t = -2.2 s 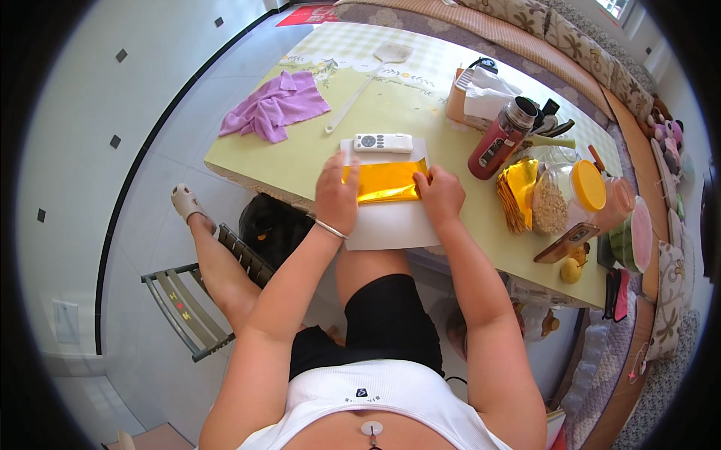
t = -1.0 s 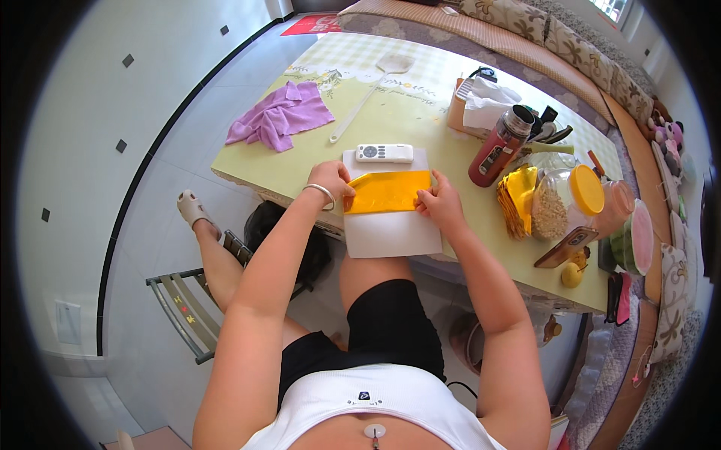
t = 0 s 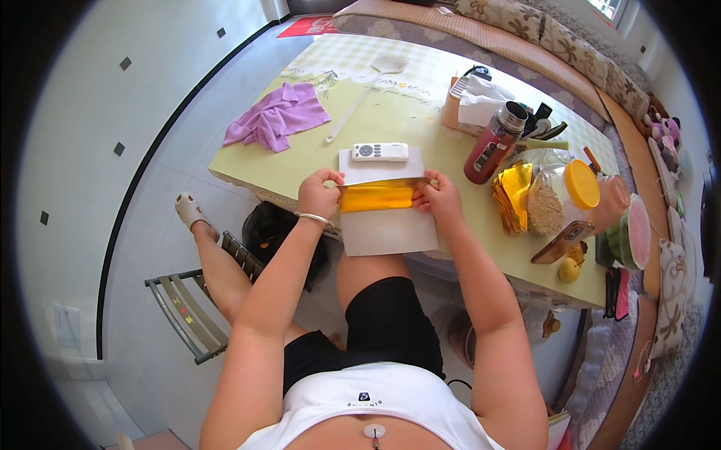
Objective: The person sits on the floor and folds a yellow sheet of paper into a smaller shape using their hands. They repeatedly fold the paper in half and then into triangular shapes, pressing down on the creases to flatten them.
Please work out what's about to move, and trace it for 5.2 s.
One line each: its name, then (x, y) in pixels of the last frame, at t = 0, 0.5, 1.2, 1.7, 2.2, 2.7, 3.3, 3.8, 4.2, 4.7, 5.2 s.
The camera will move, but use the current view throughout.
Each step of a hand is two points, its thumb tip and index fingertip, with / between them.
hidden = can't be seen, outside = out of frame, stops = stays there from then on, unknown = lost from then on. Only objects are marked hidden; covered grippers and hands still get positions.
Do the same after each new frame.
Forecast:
gold foil paper sheet: (380, 195) (384, 199) (384, 203) (381, 204) (390, 187) (382, 206) (392, 221) (388, 216) (391, 209) (391, 201) (392, 200)
left hand: (343, 187)/(343, 183) (348, 194)/(344, 201) (366, 210)/(379, 200) (349, 222)/(352, 205) (379, 193)/(375, 196) (348, 201)/(357, 197) (360, 192)/(379, 196) (371, 240)/(371, 234) (361, 210)/(354, 209) (402, 246)/(393, 203) (399, 245)/(392, 200)
right hand: (418, 182)/(420, 174) (422, 189)/(425, 197) (397, 212)/(397, 184) (417, 213)/(414, 201) (417, 194)/(411, 169) (415, 217)/(410, 186) (416, 244)/(411, 235) (400, 241)/(402, 238) (418, 204)/(427, 204) (414, 195)/(425, 195) (423, 192)/(432, 195)

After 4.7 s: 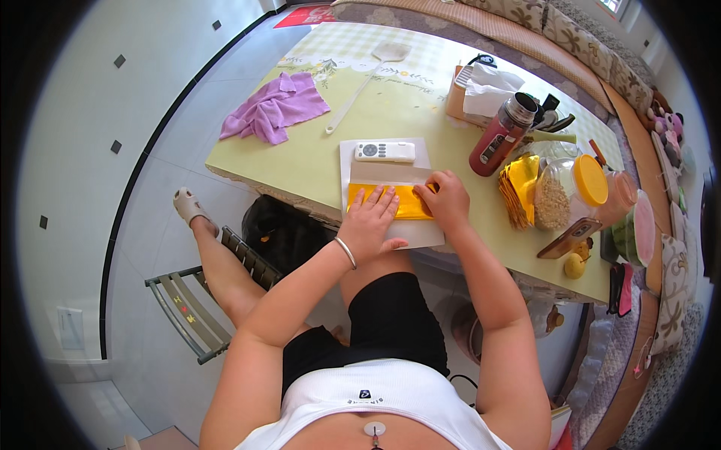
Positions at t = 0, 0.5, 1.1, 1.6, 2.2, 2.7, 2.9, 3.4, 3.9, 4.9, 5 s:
gold foil paper sheet: (394, 193) (395, 192) (395, 192) (395, 194) (379, 187) (375, 183) (373, 183) (374, 190) (378, 202) (385, 197) (385, 198)
left hand: (405, 241)/(396, 196) (402, 240)/(395, 193) (396, 241)/(401, 198) (362, 213)/(367, 191) (393, 217)/(385, 217) (389, 204)/(382, 210) (389, 203)/(381, 210) (344, 209)/(351, 198) (352, 227)/(355, 223) (360, 208)/(352, 210) (361, 208)/(352, 210)
right hand: (418, 187)/(429, 188) (427, 185)/(436, 187) (380, 226)/(395, 186) (406, 230)/(420, 196) (413, 208)/(420, 205) (408, 213)/(408, 193) (394, 235)/(398, 199) (391, 254)/(379, 212) (407, 238)/(399, 212) (389, 217)/(382, 201) (390, 218)/(379, 201)

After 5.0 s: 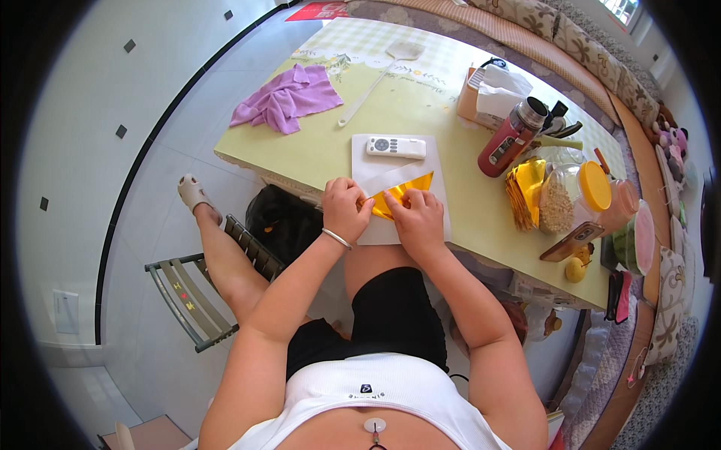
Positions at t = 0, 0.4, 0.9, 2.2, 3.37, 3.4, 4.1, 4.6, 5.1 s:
gold foil paper sheet: (394, 192) (394, 192) (398, 202) (397, 205) (379, 207) (379, 208) (462, 205) (526, 184) (527, 185)
left hand: (369, 201)/(361, 203) (367, 223)/(381, 199) (382, 199)/(375, 182) (365, 217)/(368, 202) (337, 218)/(336, 205) (336, 219)/(336, 205) (422, 226)/(420, 222) (516, 197)/(515, 201) (386, 246)/(388, 225)
right hand: (398, 213)/(388, 196) (398, 213)/(387, 194) (416, 194)/(403, 165) (425, 210)/(416, 182) (422, 210)/(419, 206) (421, 212)/(419, 208) (513, 221)/(509, 219) (536, 244)/(525, 243) (487, 232)/(488, 229)

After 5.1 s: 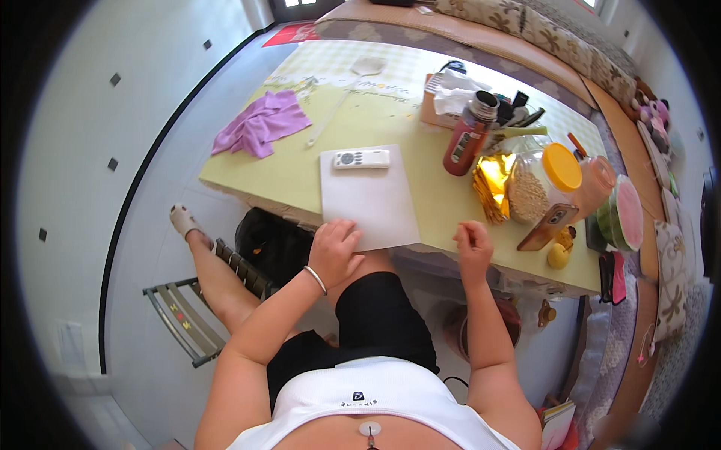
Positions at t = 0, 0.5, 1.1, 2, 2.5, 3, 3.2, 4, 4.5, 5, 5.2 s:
left hand: (359, 253)/(359, 233) (352, 248)/(351, 239) (349, 209)/(347, 207) (333, 204)/(322, 189) (330, 206)/(320, 191) (346, 214)/(368, 196) (346, 232)/(363, 197) (325, 201)/(321, 187) (323, 197)/(324, 198) (328, 212)/(320, 217) (328, 217)/(322, 215)
right hand: (458, 229)/(459, 226) (396, 242)/(392, 233) (405, 207)/(403, 196) (400, 193)/(412, 198) (398, 192)/(410, 197) (394, 191)/(403, 162) (362, 236)/(365, 195) (396, 191)/(406, 170) (399, 176)/(400, 181) (400, 194)/(404, 200) (402, 198)/(406, 201)

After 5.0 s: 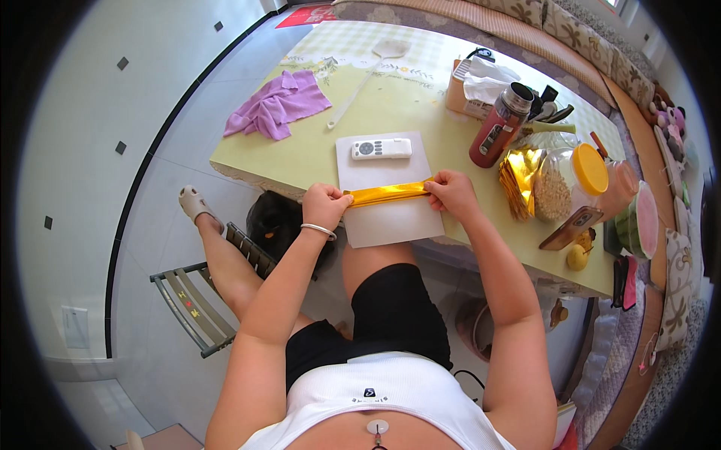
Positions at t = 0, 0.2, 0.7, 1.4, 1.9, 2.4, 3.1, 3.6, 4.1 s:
gold foil paper sheet: (388, 192) (389, 194) (389, 195) (383, 179) (385, 168) (367, 196) (384, 205) (384, 193) (390, 192)
white remote control: (381, 148) (381, 148) (381, 148) (381, 148) (389, 159) (389, 161) (394, 136) stops
left hand: (348, 198)/(340, 203) (349, 203)/(342, 201) (362, 212)/(378, 195) (346, 184)/(346, 182) (362, 165)/(367, 160) (326, 180)/(335, 175) (355, 178)/(366, 175) (387, 237)/(390, 210) (364, 220)/(367, 213)
right hand: (425, 183)/(429, 190) (427, 188)/(431, 191) (394, 224)/(398, 187) (422, 189)/(422, 187) (427, 187)/(438, 140) (395, 220)/(384, 182) (438, 203)/(421, 190) (409, 220)/(403, 196) (415, 216)/(417, 212)

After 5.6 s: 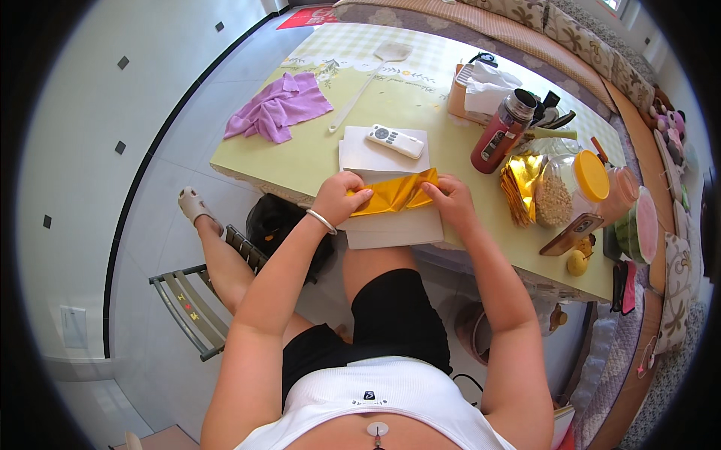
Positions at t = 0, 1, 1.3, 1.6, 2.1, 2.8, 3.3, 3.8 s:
gold foil paper sheet: (393, 193) (389, 189) (389, 189) (390, 189) (391, 189) (386, 189) (367, 180) (360, 177)
left hand: (366, 194)/(361, 194) (402, 225)/(399, 192) (403, 235)/(398, 193) (403, 235)/(399, 192) (402, 238)/(402, 192) (354, 200)/(355, 191) (378, 206)/(374, 207) (375, 198)/(367, 204)
right hand: (423, 189)/(428, 192) (423, 188)/(433, 195) (428, 186)/(434, 194) (428, 187)/(434, 193) (389, 222)/(394, 187) (414, 209)/(415, 187) (402, 200)/(406, 200) (389, 213)/(386, 185)

